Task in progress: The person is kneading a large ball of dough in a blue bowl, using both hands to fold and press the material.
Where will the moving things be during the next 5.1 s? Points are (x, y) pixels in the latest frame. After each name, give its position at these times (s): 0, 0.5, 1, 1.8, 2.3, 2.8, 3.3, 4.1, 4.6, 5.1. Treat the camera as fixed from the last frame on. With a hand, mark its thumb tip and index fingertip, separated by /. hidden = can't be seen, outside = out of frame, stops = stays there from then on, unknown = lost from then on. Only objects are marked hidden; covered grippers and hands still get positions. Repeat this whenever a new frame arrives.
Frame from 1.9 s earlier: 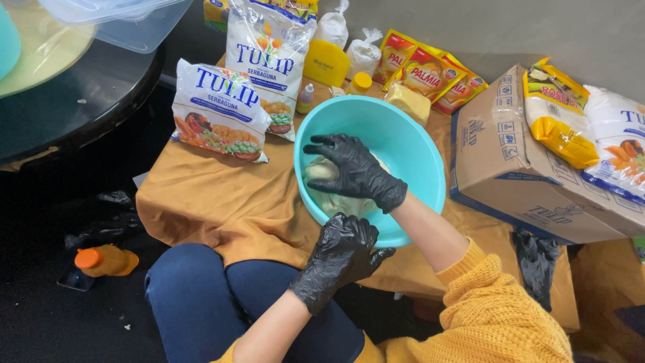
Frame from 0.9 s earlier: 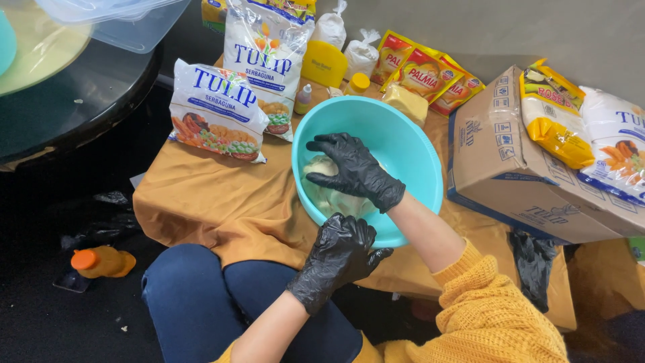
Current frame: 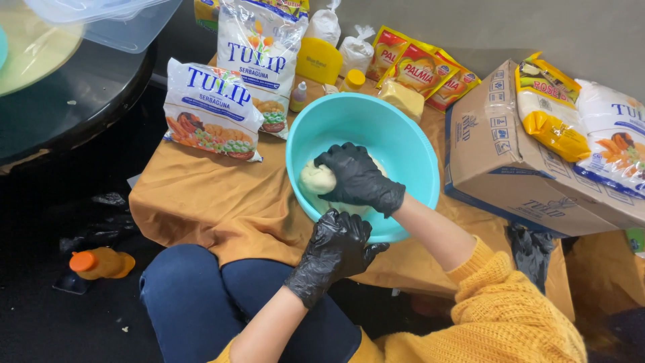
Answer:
ball of pale dough: (338, 182) (375, 154) (352, 174) (342, 178) (345, 178) (359, 188) (349, 190) (350, 196) (350, 194) (364, 142)
right hand: (317, 198)/(320, 168) (386, 152)/(406, 129) (353, 206)/(361, 178) (315, 211)/(310, 151) (297, 178)/(306, 162) (352, 219)/(338, 186) (345, 216)/(307, 175) (344, 216)/(325, 172) (335, 218)/(319, 173) (375, 133)/(402, 101)

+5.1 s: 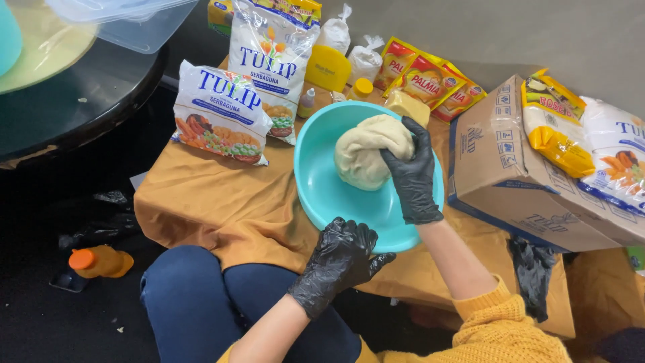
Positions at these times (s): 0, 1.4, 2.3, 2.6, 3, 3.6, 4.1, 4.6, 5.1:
ball of pale dough: (371, 151) (336, 188) (335, 179) (340, 187) (339, 187) (342, 188) (350, 192) (345, 188) (360, 163)
left hand: (393, 260)/(366, 244) (390, 254)/(365, 240) (394, 258)/(368, 243) (393, 256)/(368, 241) (392, 251)/(379, 229) (358, 159)/(320, 158) (373, 149)/(351, 145) (386, 165)/(342, 156) (377, 155)/(363, 128)
right hand: (382, 143)/(409, 113) (324, 207)/(320, 179) (336, 175)/(334, 152) (350, 201)/(340, 184) (362, 196)/(363, 165) (346, 231)/(375, 162) (352, 231)/(384, 163) (352, 224)/(389, 156) (367, 197)/(399, 151)

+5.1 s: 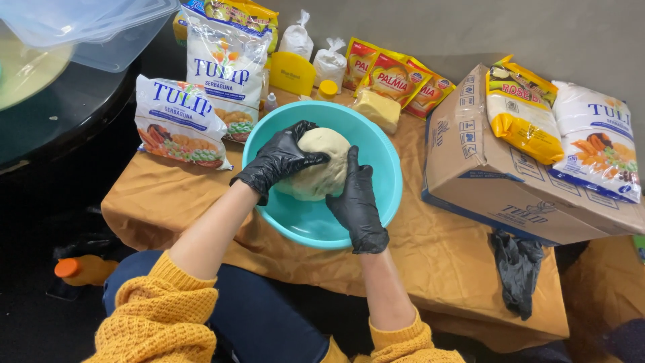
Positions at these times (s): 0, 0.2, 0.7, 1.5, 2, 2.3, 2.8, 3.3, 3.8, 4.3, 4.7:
ball of pale dough: (316, 163) (322, 171) (307, 182) (315, 184) (317, 178) (312, 178) (300, 177) (304, 186) (304, 202) (314, 187) (308, 162)
left hand: (329, 155)/(318, 130) (331, 171)/(332, 138) (309, 217)/(326, 167) (323, 204)/(313, 167) (318, 193)/(314, 155) (326, 209)/(313, 157) (330, 257)/(308, 240) (328, 250)/(306, 237) (336, 254)/(307, 235) (335, 260)/(311, 236) (331, 256)/(309, 236)
right hand: (328, 197)/(357, 150) (340, 185)/(359, 134) (339, 187)/(331, 151) (328, 179)/(329, 160) (324, 184)/(330, 155) (325, 184)/(327, 159) (321, 188)/(324, 159) (261, 176)/(275, 161) (304, 217)/(279, 172) (301, 183)/(300, 150) (325, 151)/(325, 119)

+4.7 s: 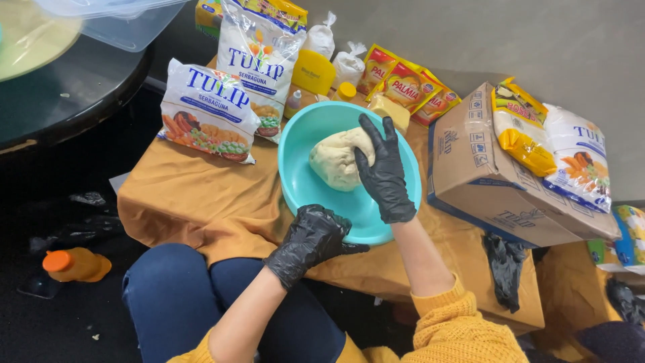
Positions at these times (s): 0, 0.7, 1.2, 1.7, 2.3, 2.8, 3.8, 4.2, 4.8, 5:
ball of pale dough: (342, 158) (321, 174) (337, 182) (319, 180) (329, 191) (342, 189) (352, 191) (343, 184) stops
left hand: (362, 249)/(337, 230) (368, 247)/(339, 229) (367, 250)/(341, 226) (366, 250)/(340, 231) (363, 252)/(341, 228) (356, 248)/(342, 220) (362, 234)/(359, 190) (352, 199)/(345, 152) (379, 147)/(361, 137) (384, 155)/(353, 152)
right hand: (359, 149)/(364, 118) (295, 180)/(296, 143) (344, 215)/(336, 202) (309, 171)/(304, 146) (286, 174)/(288, 168) (333, 221)/(327, 174) (383, 202)/(389, 175) (379, 198)/(389, 174) (383, 200)/(388, 180) (383, 198)/(387, 181)

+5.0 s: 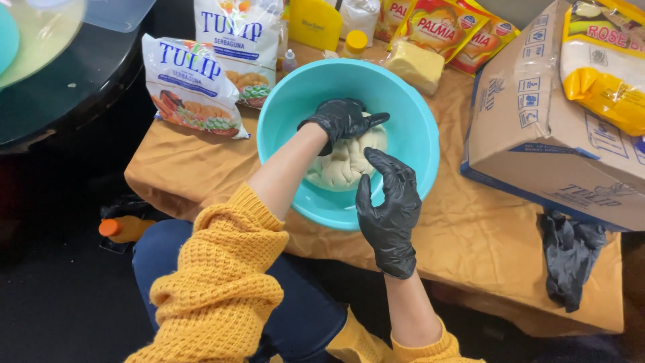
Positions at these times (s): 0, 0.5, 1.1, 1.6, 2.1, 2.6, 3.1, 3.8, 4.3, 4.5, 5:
ball of pale dough: (345, 154) (345, 155) (339, 161) (332, 161) (334, 160) (349, 129) (348, 144) (345, 157) (327, 163) (328, 164) (333, 167)
left hand: (389, 118)/(362, 115) (386, 121)/(351, 122) (358, 170)/(355, 122) (354, 143)/(328, 114) (352, 156)/(326, 125) (353, 132)/(340, 94) (347, 144)/(352, 106) (318, 167)/(331, 150) (318, 180)/(317, 172) (314, 178)/(311, 173) (325, 189)/(321, 121)
right hand: (367, 175)/(369, 154) (336, 184)/(348, 197) (346, 194)/(354, 201) (341, 178)/(370, 130) (340, 158)/(384, 122) (353, 134)/(380, 110) (377, 115)/(381, 85) (372, 139)/(358, 131) (344, 194)/(328, 187) (346, 196)/(332, 187) (342, 202)/(347, 126)

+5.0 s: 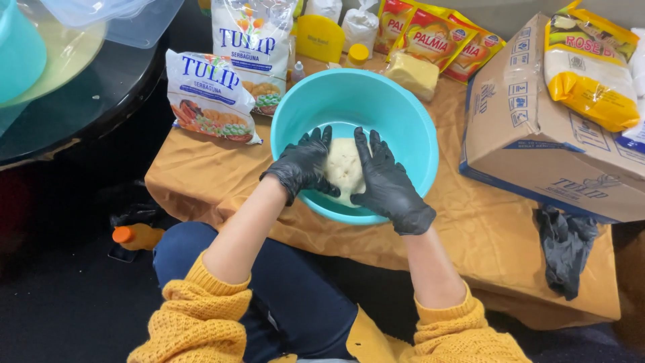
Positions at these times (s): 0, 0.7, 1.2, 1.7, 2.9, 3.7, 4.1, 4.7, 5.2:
ball of pale dough: (344, 169) (347, 169) (349, 170) (354, 162) (350, 149) (348, 156) (350, 156) (355, 141) (346, 141)
left hand: (335, 191)/(329, 128) (333, 142)/(300, 125) (347, 142)/(305, 138) (336, 126)/(321, 121) (331, 146)/(326, 126) (325, 142)/(303, 128) (342, 140)/(311, 134) (340, 141)/(327, 114) (324, 125)/(321, 98)
right hand: (354, 201)/(358, 131) (346, 185)/(368, 133) (349, 190)/(374, 128) (356, 174)/(389, 114) (375, 155)/(371, 131) (363, 147)/(385, 134) (351, 157)/(384, 129) (372, 152)/(381, 115) (338, 187)/(318, 165)

